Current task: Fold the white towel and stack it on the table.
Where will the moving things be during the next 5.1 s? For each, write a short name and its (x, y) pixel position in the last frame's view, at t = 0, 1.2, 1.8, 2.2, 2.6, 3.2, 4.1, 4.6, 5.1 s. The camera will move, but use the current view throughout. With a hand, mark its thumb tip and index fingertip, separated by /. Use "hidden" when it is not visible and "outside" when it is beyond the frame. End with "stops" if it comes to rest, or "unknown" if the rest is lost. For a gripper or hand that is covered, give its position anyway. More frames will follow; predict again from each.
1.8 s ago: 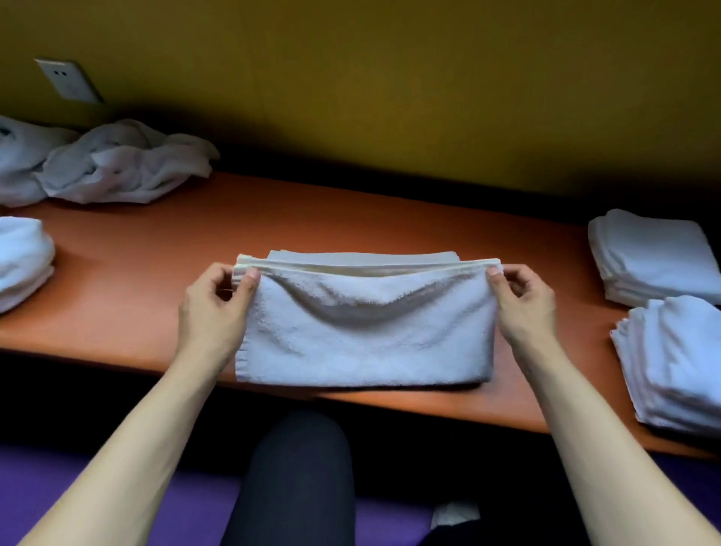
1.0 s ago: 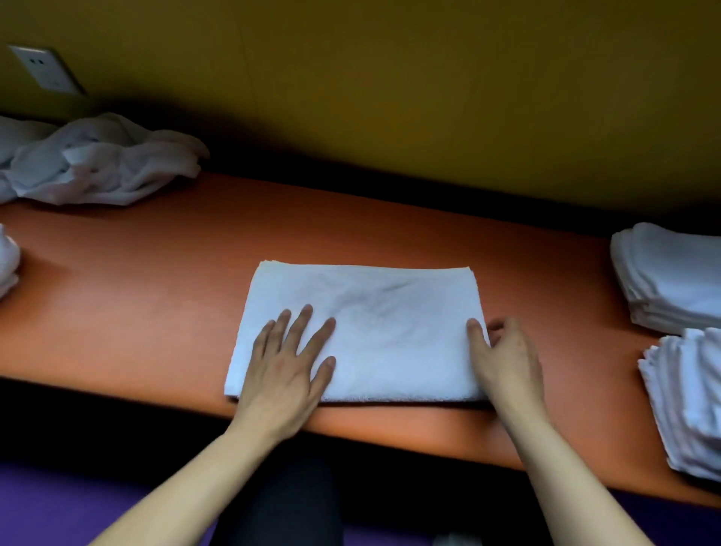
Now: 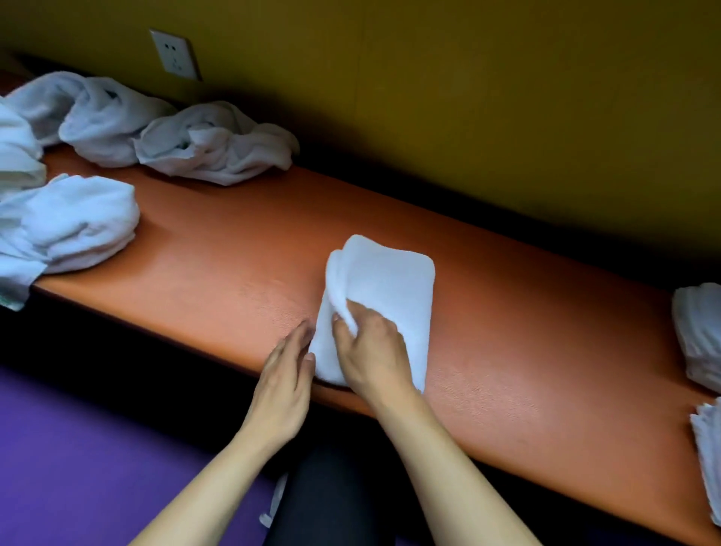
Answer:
white terry towel: (381, 302) (397, 353) (430, 363) (572, 354) outside outside outside stops
left hand: (306, 353)/(307, 320) (349, 355)/(328, 325) (372, 360)/(360, 325) (512, 349)/(504, 307) (660, 314)/(655, 278) outside outside/(712, 335) (500, 339)/(492, 306) (229, 297)/(230, 269)
right hand: (339, 315)/(341, 324) (449, 363)/(454, 347) (473, 353)/(478, 363) (608, 345)/(602, 341) outside outside outside (562, 344)/(568, 298) (279, 285)/(275, 244)

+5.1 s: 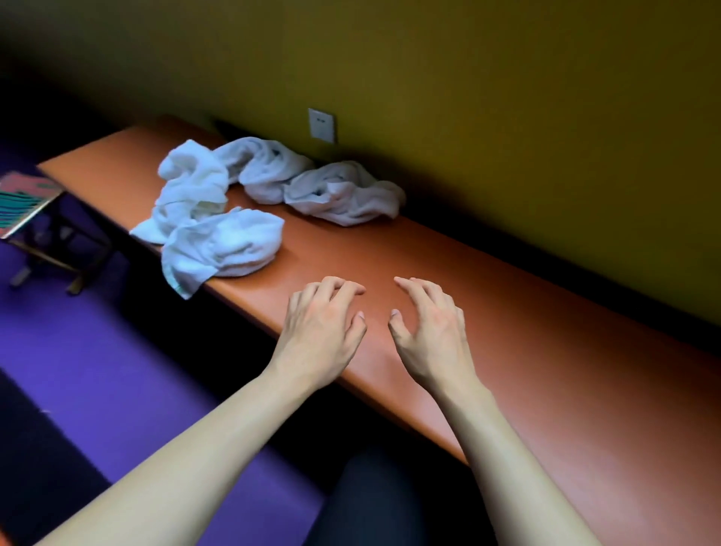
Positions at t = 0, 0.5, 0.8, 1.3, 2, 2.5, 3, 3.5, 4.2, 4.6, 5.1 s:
white towel with green lettering: (220, 245) (223, 245) (242, 255) (331, 317) (531, 375) (664, 511) outside (632, 432) (630, 511) (645, 516) (584, 432)
left hand: (360, 316)/(361, 294) (256, 264)/(254, 227) (267, 267)/(273, 259) (356, 329)/(369, 321) (588, 314)/(603, 298) outside (670, 404)/(680, 397) outside (466, 290)/(452, 286) (338, 257)/(356, 258) (365, 216)/(368, 213)
right hand: (396, 314)/(398, 280) (305, 282)/(304, 253) (334, 292)/(333, 262) (409, 348)/(411, 312) (637, 356)/(650, 358) outside outside outside outside outside outside

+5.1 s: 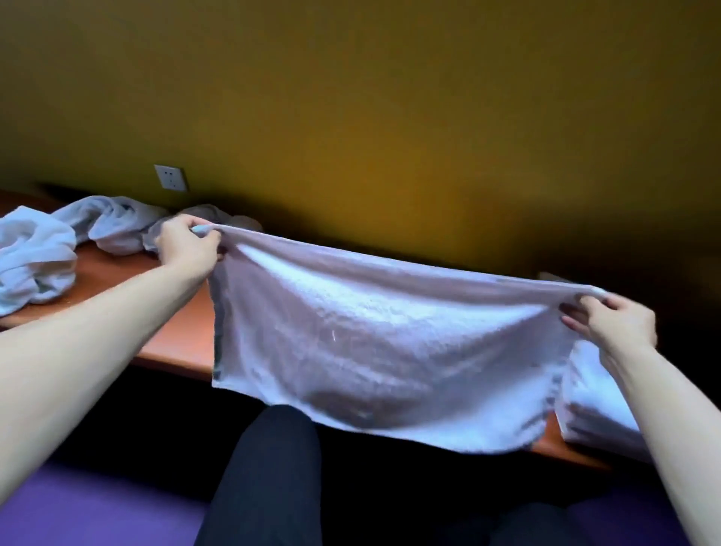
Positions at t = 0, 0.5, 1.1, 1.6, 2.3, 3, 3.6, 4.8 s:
white towel with green lettering: (383, 343) (377, 339) (363, 344) (372, 336) (401, 337) (345, 323) (333, 331) (351, 355)
left hand: (208, 240)/(211, 238) (279, 253)/(272, 252) (447, 374)/(452, 358) (479, 413)/(491, 403) (519, 369)/(508, 377) (307, 324)/(313, 329) (255, 345)/(254, 353) (271, 387)/(276, 368)
right hand: (587, 302)/(578, 299) (506, 301)/(506, 301) (487, 320)/(487, 307) (492, 315)/(508, 314) (524, 286)/(525, 289) (358, 238)/(356, 239) (324, 285)/(324, 282) (429, 412)/(437, 392)

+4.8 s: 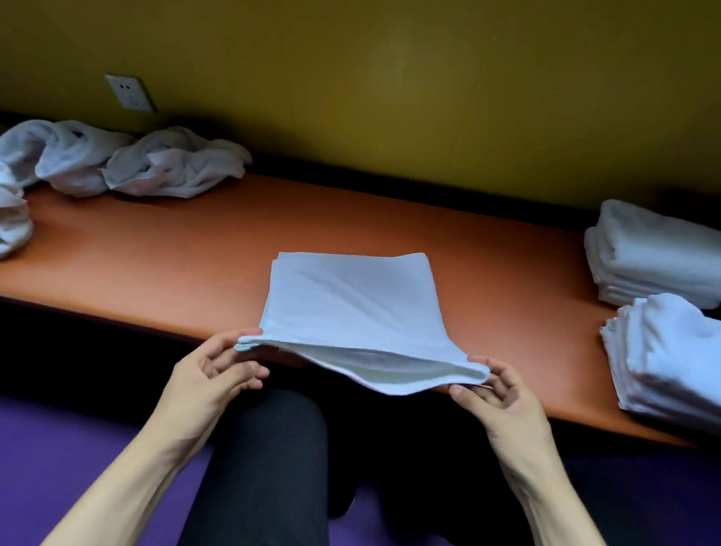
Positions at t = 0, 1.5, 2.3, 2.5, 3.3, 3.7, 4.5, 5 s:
white towel with green lettering: (355, 321) (358, 314) (327, 290) (325, 303) (335, 309) (395, 299) (589, 310) (634, 338)
left hand: (254, 365)/(259, 341) (324, 312)/(329, 282) (263, 316)/(262, 296) (242, 303)/(251, 290) (308, 307)/(300, 307) (391, 305)/(382, 286) (695, 325)/(714, 294) outside
right hand: (456, 390)/(467, 365) (424, 302)/(439, 311) (284, 288)/(293, 286) (264, 324)/(273, 311) (354, 294)/(355, 295) (446, 294)/(446, 297) outside outside

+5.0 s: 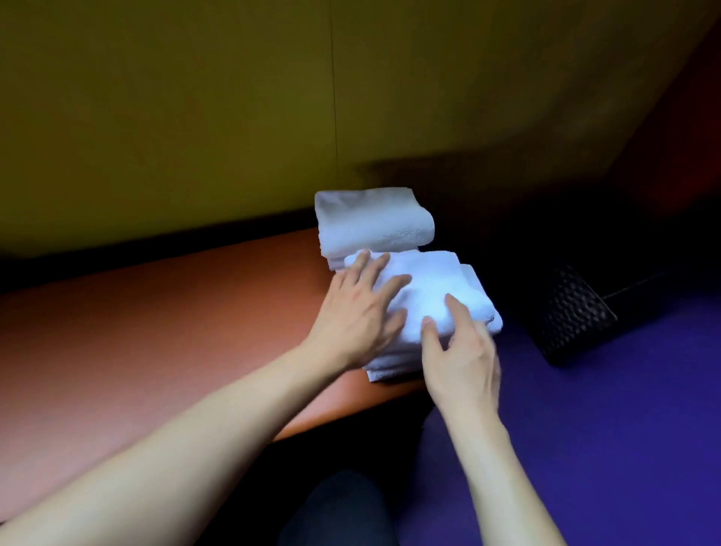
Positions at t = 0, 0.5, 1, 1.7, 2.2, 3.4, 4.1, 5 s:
white towel with green lettering: (417, 293) (408, 293) (433, 281) stops
left hand: (400, 310)/(397, 282) (378, 340)/(377, 303) (203, 384)/(213, 346) outside outside outside outside outside
right hand: (431, 319)/(450, 294) (410, 332)/(423, 300) (255, 356)/(259, 313) outside outside outside (52, 393)/(23, 374) outside

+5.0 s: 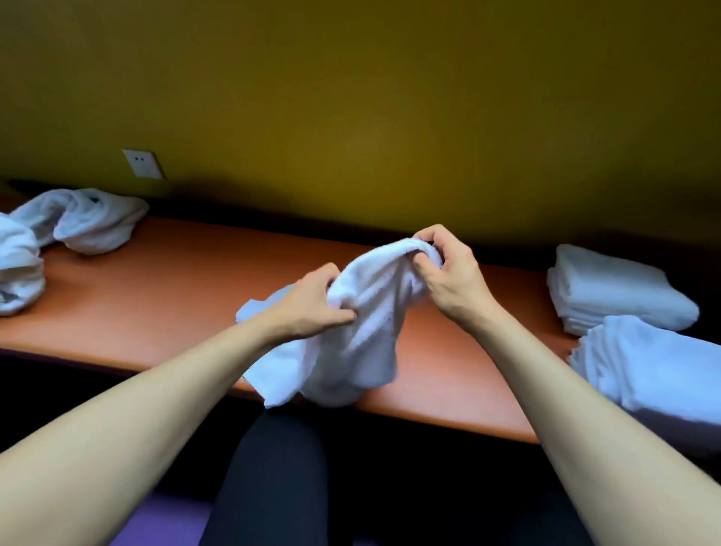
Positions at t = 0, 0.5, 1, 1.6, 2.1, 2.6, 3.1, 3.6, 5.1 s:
white towel with small label: (344, 326) (394, 321) (382, 323) (373, 337) (385, 329) (375, 349) (373, 349) (363, 342) (378, 336)
left hand: (350, 315)/(339, 300) (336, 263)/(311, 248) (300, 228)/(263, 231) (174, 239)/(186, 233) (210, 242)/(202, 240) (249, 230)/(254, 225) (289, 290)/(274, 271) (291, 282)/(281, 263) (541, 403)/(527, 405)
right hand: (417, 256)/(413, 252) (502, 250)/(493, 241) (597, 292)/(580, 285) (696, 296)/(683, 295) (542, 252)/(549, 256) (489, 264)/(494, 266) (465, 292)/(476, 278) (460, 296)/(474, 279) (515, 266)/(539, 267)

